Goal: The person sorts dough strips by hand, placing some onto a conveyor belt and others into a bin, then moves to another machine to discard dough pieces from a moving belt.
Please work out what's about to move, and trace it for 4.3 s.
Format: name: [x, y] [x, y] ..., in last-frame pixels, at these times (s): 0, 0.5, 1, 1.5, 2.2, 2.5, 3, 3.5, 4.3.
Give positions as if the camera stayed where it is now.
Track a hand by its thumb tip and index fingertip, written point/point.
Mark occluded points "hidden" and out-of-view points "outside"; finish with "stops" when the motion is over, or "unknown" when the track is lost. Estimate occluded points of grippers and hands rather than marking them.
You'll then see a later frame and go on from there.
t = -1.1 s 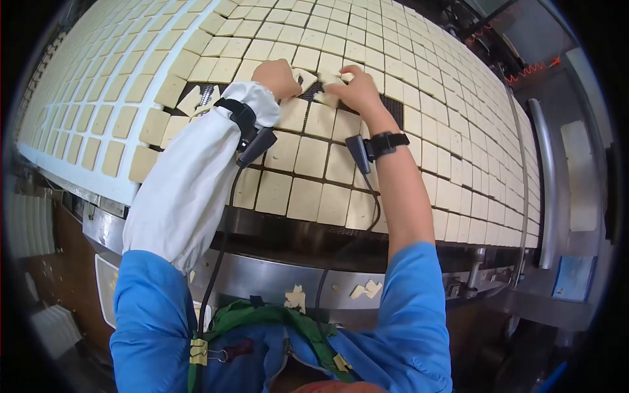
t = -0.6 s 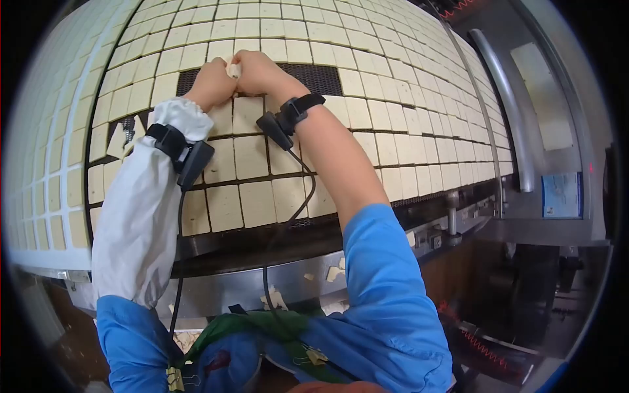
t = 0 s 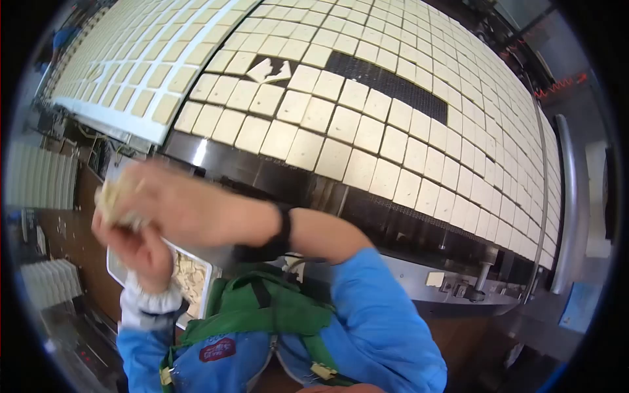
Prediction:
crumpled overlapping dough pieces: hidden [89, 82] [89, 82] [104, 76] [29, 191] hidden hidden hidden hidden
left hand: [142, 217]/[116, 191] [154, 273]/[143, 258] [87, 167]/[84, 156] [102, 82]/[102, 70] [37, 182]/[29, 185] [97, 283]/[87, 274] [123, 356]/[121, 354] [95, 337]/[93, 333] [74, 278]/[75, 278]
right hand: [156, 217]/[130, 201] [251, 79]/[269, 68] [262, 70]/[268, 68] [99, 191]/[98, 172] [121, 217]/[121, 207] [129, 267]/[126, 259] [147, 320]/[141, 310] [120, 292]/[118, 281] [45, 192]/[45, 186]

